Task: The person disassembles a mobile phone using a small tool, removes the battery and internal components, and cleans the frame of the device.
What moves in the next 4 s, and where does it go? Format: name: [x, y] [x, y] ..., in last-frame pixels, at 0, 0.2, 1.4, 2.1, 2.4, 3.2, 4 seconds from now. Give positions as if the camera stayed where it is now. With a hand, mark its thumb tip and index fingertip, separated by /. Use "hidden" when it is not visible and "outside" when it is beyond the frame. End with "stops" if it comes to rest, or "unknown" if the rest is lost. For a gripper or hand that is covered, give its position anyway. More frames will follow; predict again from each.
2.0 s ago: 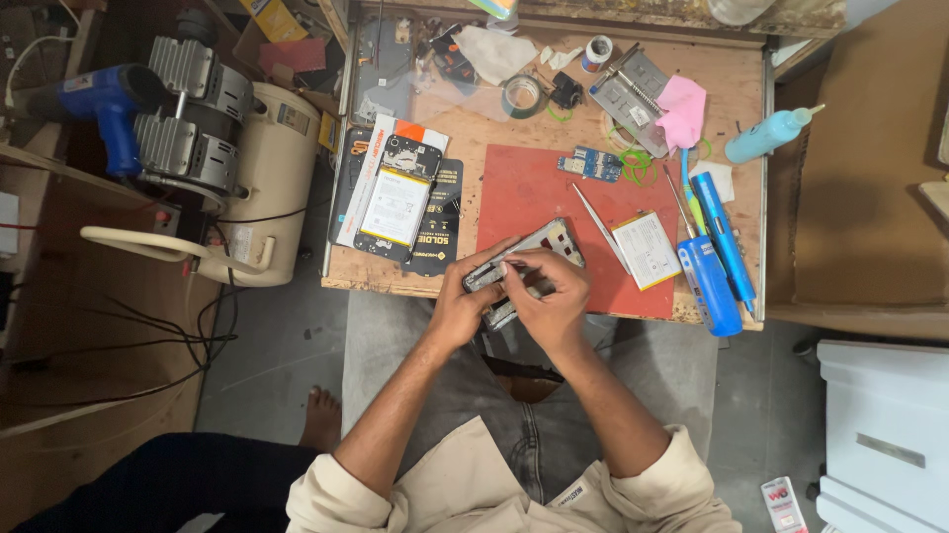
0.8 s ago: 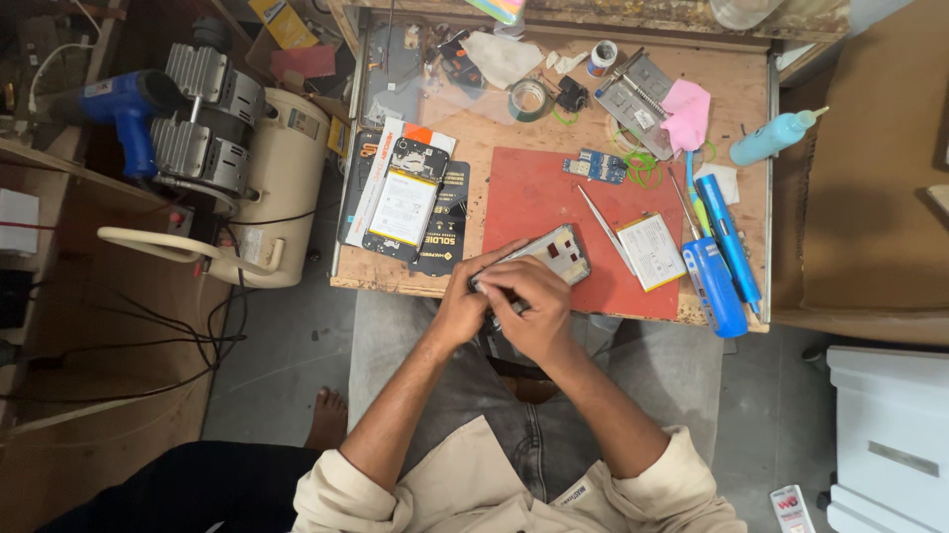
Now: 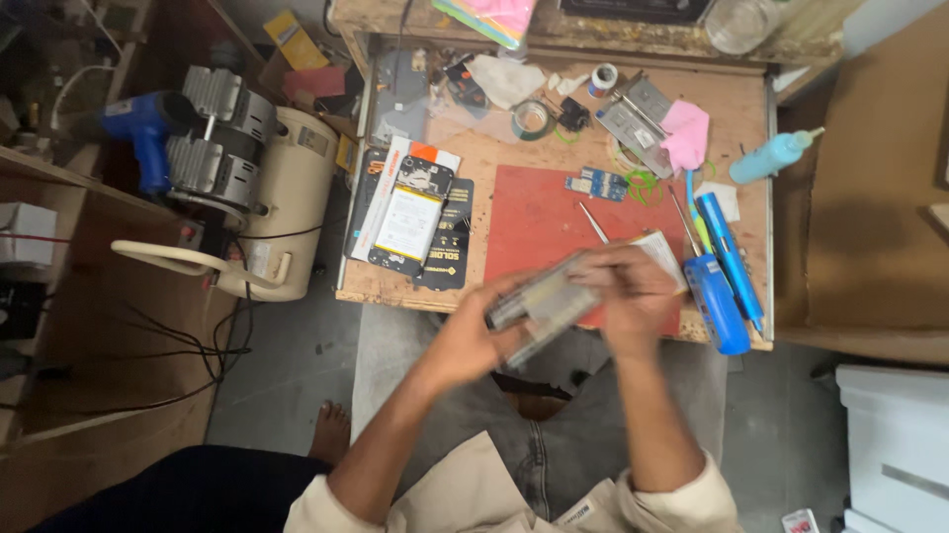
gray phone frame: [546, 306] [676, 458] [524, 299] stops
small metal scraper blade: hidden [813, 350] [545, 249] [528, 255] [537, 248] [527, 255] [535, 247]
left hand: [534, 330]/[544, 277] [580, 505]/[625, 417] [534, 277]/[535, 252] stops
right hand: [597, 269]/[601, 265] [760, 317]/[783, 298] [545, 249]/[549, 238] [531, 258]/[535, 252] [540, 250]/[543, 244] [531, 256]/[536, 251] [535, 247]/[542, 244]

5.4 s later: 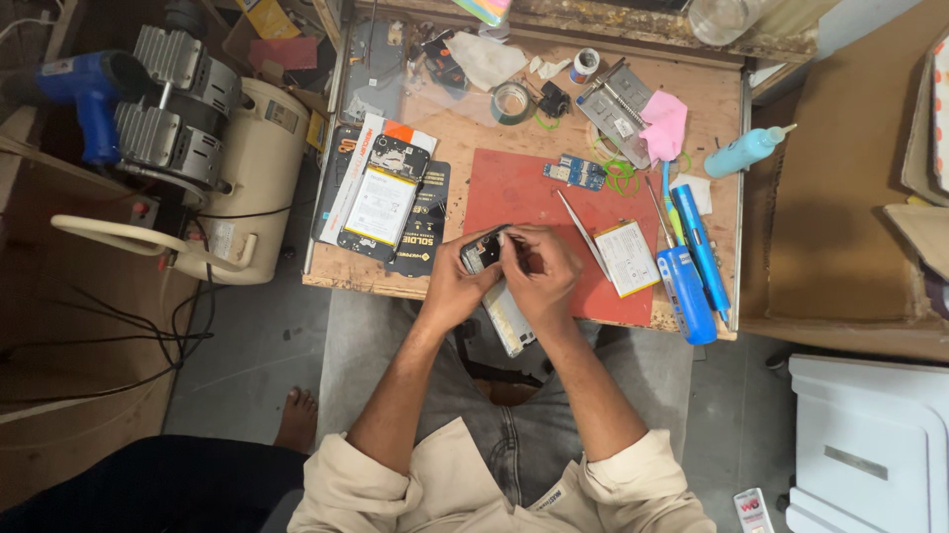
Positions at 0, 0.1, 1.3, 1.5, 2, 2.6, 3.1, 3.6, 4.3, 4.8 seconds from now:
small metal scraper blade: [509, 235] [509, 236] [505, 239] [525, 232] [520, 235] [518, 236] [492, 246] [490, 252] [472, 261] [486, 256]
right hand: [506, 237]/[515, 231] [507, 236]/[514, 231] [503, 240]/[512, 238] [524, 229]/[531, 226] [519, 233]/[526, 231] [517, 236]/[523, 232] [495, 248]/[504, 245] [492, 254]/[500, 250] [477, 263]/[484, 262] [489, 258]/[496, 255]

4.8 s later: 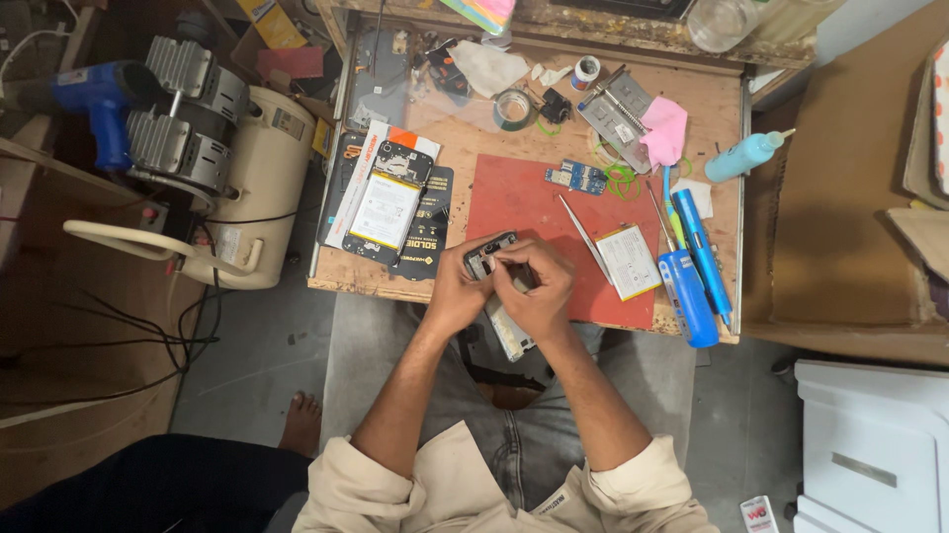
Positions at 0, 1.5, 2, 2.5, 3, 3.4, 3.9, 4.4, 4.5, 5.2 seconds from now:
gray phone frame: [500, 296] [516, 294] [505, 274] [499, 279] [500, 279] [501, 279] [507, 274] [496, 276] [495, 277] [515, 278]
small metal scraper blade: [491, 259] [582, 224] [550, 228] [534, 237] [536, 234] [530, 236] [549, 226] [555, 225] [556, 226] [546, 229]
left hand: [501, 268]/[509, 237] [534, 280]/[542, 214] [503, 275]/[493, 228] [504, 275]/[496, 236] [503, 277]/[496, 236] [505, 277]/[497, 237] [526, 241]/[511, 234] [540, 231]/[522, 241] [534, 228]/[522, 236] [515, 231]/[504, 228]
right hand: [494, 261]/[501, 259] [591, 228]/[596, 219] [559, 233]/[559, 227] [539, 242]/[540, 244] [539, 238]/[538, 242] [537, 239]/[535, 240] [559, 229]/[555, 219] [560, 229]/[554, 214] [561, 229]/[555, 212] [557, 233]/[556, 225]

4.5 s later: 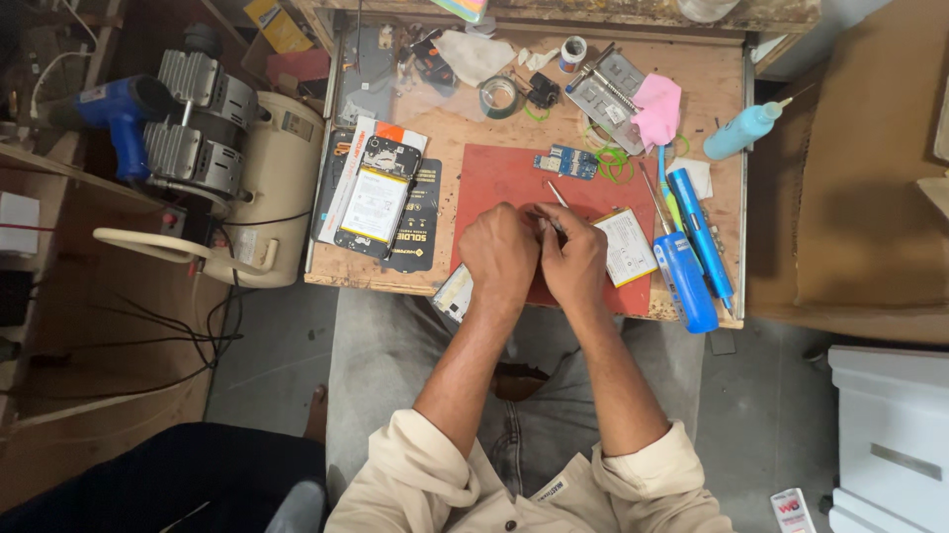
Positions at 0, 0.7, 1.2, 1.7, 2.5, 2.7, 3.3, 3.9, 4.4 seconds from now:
small metal scraper blade: [541, 216] [533, 220] [508, 225] [505, 224] [505, 223] [504, 222] [531, 210] [495, 245] [484, 261]
left hand: [523, 220]/[511, 229] [500, 223]/[490, 222] [515, 300]/[476, 237] [510, 295]/[467, 232] [510, 296]/[468, 234] [509, 298]/[470, 234] [516, 298]/[470, 235] [505, 296]/[464, 233] [493, 295]/[462, 235]
right hand: [546, 220]/[539, 203] [544, 224]/[543, 216] [509, 234]/[512, 220] [508, 233]/[515, 219] [505, 229]/[512, 227] [506, 230]/[512, 223] [530, 224]/[534, 209] [494, 248]/[498, 242] [486, 268]/[488, 261]

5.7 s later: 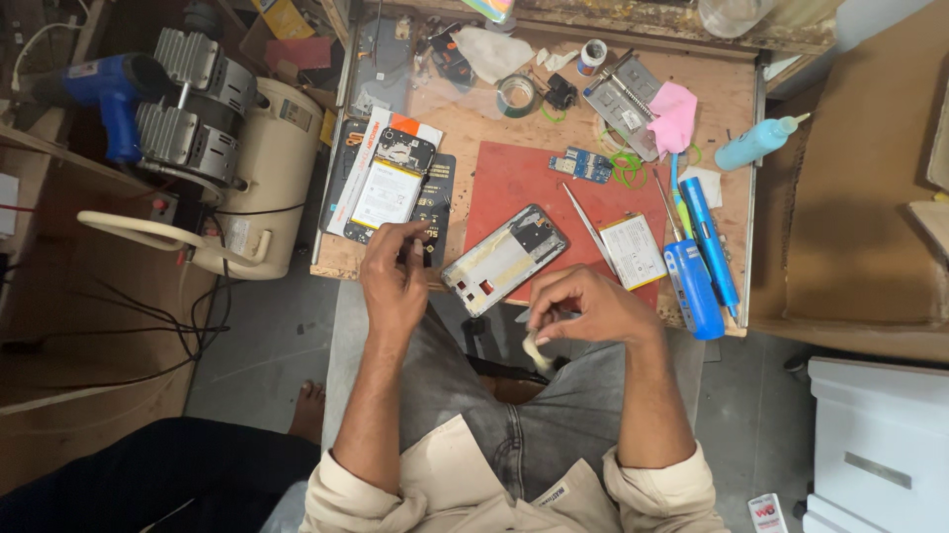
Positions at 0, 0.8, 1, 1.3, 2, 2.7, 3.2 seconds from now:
small metal scraper blade: [525, 315] [517, 308] [531, 264] [541, 243] [539, 238] [535, 240] [531, 244]
left hand: [413, 247]/[424, 226] [504, 306]/[499, 283] [502, 286]/[486, 256] [501, 307]/[471, 245] [511, 312]/[486, 253] stops
right hand: [544, 342]/[538, 331] [529, 328]/[523, 317] [543, 268]/[531, 264] [558, 232]/[554, 214] [546, 240]/[544, 236] [544, 243]/[540, 240] [542, 245]/[539, 242]

